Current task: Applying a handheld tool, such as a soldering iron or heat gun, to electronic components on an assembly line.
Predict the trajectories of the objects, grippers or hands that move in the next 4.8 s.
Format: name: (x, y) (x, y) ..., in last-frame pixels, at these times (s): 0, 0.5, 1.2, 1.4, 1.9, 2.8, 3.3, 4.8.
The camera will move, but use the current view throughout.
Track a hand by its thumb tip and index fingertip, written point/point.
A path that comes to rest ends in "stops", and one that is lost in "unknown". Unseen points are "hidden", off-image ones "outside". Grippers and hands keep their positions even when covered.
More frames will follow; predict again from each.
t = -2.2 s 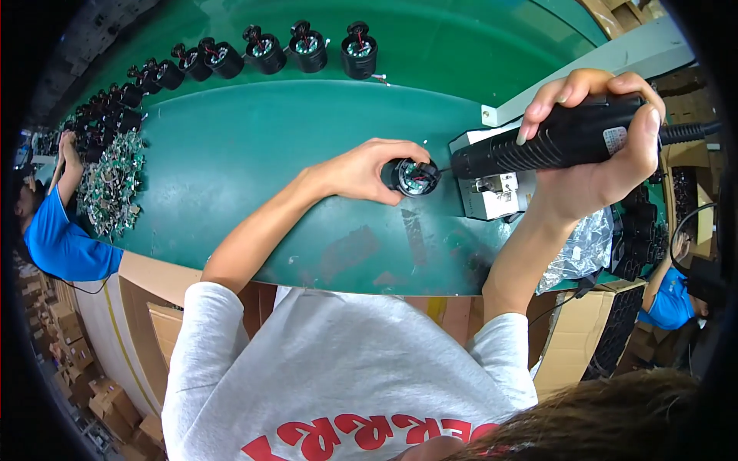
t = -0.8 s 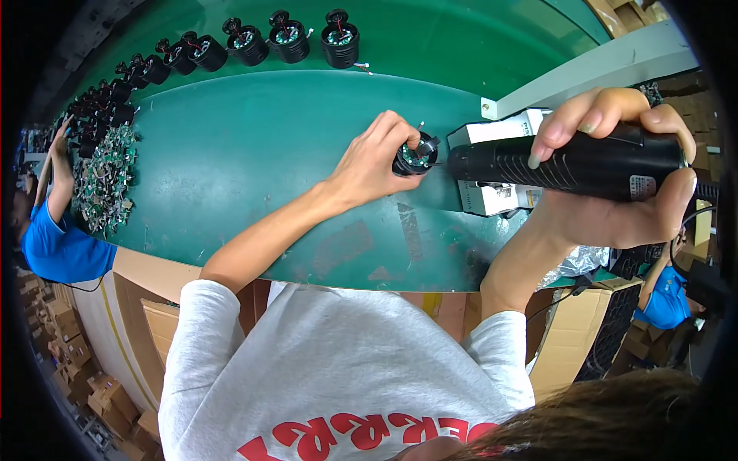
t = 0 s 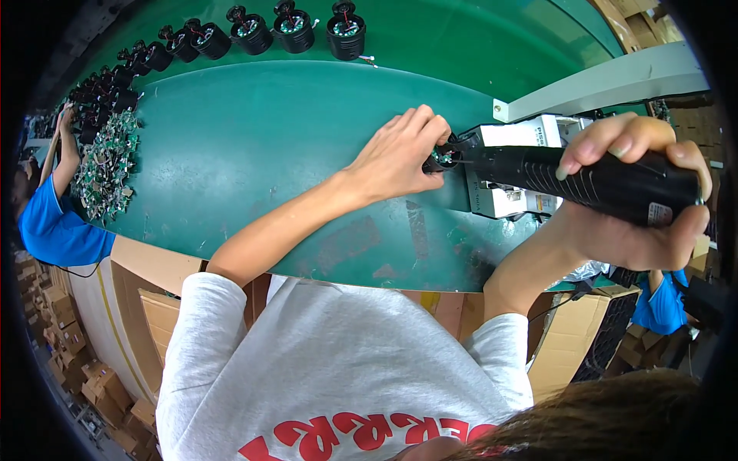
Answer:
black electric screwdriver: (582, 179) (574, 163) (629, 224) (608, 168) (617, 180) (607, 159) (661, 227) (578, 140)
black cylindrical camera housing: (442, 156) (443, 155) (431, 93) (403, 30) (395, 23) (362, 26) stops
black cylindrical camera housing: hidden hidden hidden hidden hidden hidden (513, 65) (446, 169)
left hand: (433, 167)/(436, 142) (434, 165)/(435, 140) (428, 113)/(426, 71) (411, 57)/(401, 15) (399, 46)/(383, 4) (530, 93)/(544, 68) (471, 87)/(477, 57) (416, 188)/(446, 163)
right hand: (694, 236)/(681, 148) (685, 202)/(662, 122) (700, 251)/(697, 200) (690, 184)/(672, 142) (684, 176)/(670, 142) (579, 147)/(615, 110) (699, 235)/(686, 193) (670, 134)/(640, 85)

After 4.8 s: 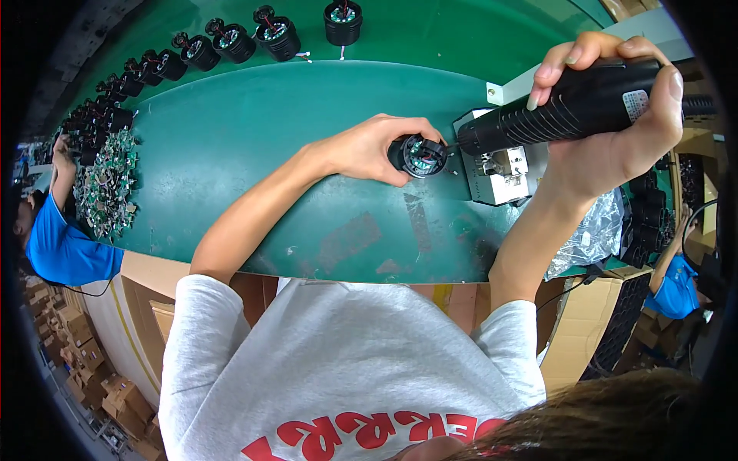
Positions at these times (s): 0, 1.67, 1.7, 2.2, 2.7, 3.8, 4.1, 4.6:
black electric screwdriver: (562, 108) (565, 126) (562, 124) (553, 134) (612, 150) (676, 180) (647, 137) (617, 168)
black cylindrical camera housing: (420, 156) (425, 138) (424, 138) (425, 139) (385, 24) (348, 24) stops
black cylindrical camera housing: hidden hidden hidden hidden hidden hidden (533, 45) (427, 141)
left hand: (404, 178)/(431, 149) (427, 154)/(421, 124) (426, 153)/(420, 124) (428, 155)/(422, 127) (394, 47)/(378, 12) (555, 84)/(565, 62) (541, 77)/(539, 44) (410, 155)/(432, 123)
right hand: (667, 93)/(624, 38) (687, 145)/(646, 73) (684, 142)/(640, 68) (670, 159)/(619, 75) (694, 131)/(665, 84) (697, 158)/(680, 127) (672, 116)/(650, 91) (696, 157)/(671, 118)

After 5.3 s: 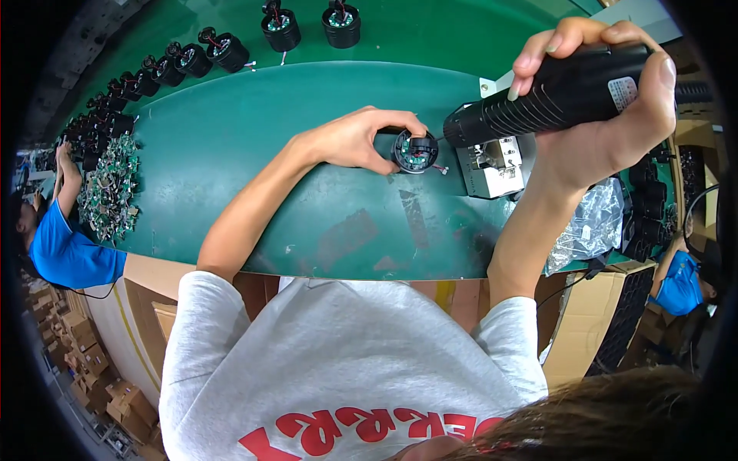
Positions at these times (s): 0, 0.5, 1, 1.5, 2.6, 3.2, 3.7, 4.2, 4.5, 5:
black electric screwdriver: (548, 98) (540, 90) (567, 113) (598, 146) (539, 116) (589, 124) (552, 103) (576, 103) (630, 153) (568, 112)
black cylindrical camera housing: (415, 151) (415, 150) (413, 141) (416, 139) (419, 139) (366, 21) (337, 23) stops
black cylindrical camera housing: (657, 91) (657, 91) (657, 91) (657, 91) (657, 91) (657, 91) (657, 91) (550, 63) (472, 61) (427, 158)
left hand: (389, 166)/(420, 140) (390, 168)/(420, 140) (411, 161)/(409, 133) (414, 162)/(408, 133) (419, 159)/(410, 135) (379, 45)/(359, 7) (492, 42)/(495, 5) (521, 77)/(524, 48) (429, 92)/(423, 57) (407, 174)/(435, 146)
right hand: (659, 77)/(606, 27) (639, 77)/(568, 20) (670, 97)/(625, 35) (695, 147)/(651, 76) (665, 120)/(598, 45) (680, 106)/(636, 58) (503, 71)/(521, 36) (537, 107)/(558, 75) (704, 154)/(671, 109) (670, 103)/(626, 47)

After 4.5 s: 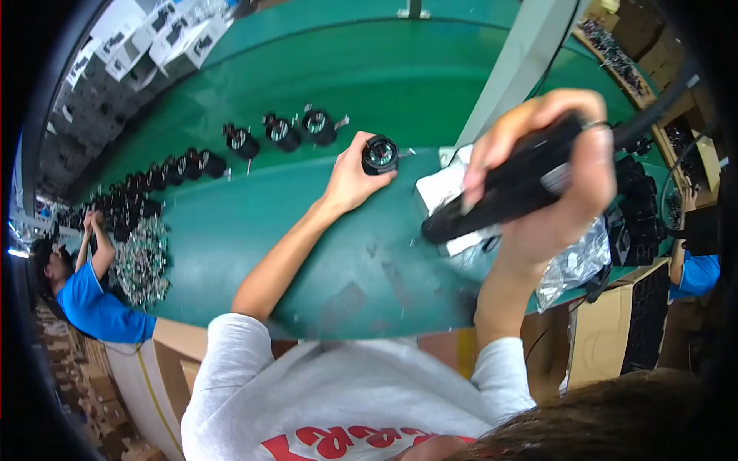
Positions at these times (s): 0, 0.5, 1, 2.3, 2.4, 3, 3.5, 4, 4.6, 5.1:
black electric screwdriver: (507, 184) (453, 172) (432, 179) (427, 188) (424, 186) (486, 185) (456, 187) (388, 171) (513, 184) (456, 179)
black cylindrical camera housing: (379, 156) (375, 235) (378, 236) (385, 220) (387, 219) (347, 143) (320, 124) stops
black cylindrical camera housing: (545, 119) (545, 119) (545, 119) (545, 119) (545, 119) (545, 119) (545, 119) (522, 116) (388, 174) (385, 241)
left hand: (391, 173)/(380, 143) (383, 248)/(399, 221) (386, 249)/(404, 222) (400, 228)/(384, 213) (401, 229)/(386, 213) (363, 163)/(346, 134) (383, 106)/(363, 72) (513, 134)/(514, 107) (392, 189)/(390, 157) (384, 257)/(403, 230)
right hand: (604, 134)/(545, 116) (545, 110)/(469, 92) (500, 117)/(416, 119) (540, 138)/(432, 112) (533, 140)/(430, 115) (584, 141)/(519, 106) (428, 137)/(429, 117) (344, 184)/(370, 150) (583, 124)/(537, 115) (544, 112)/(472, 99)

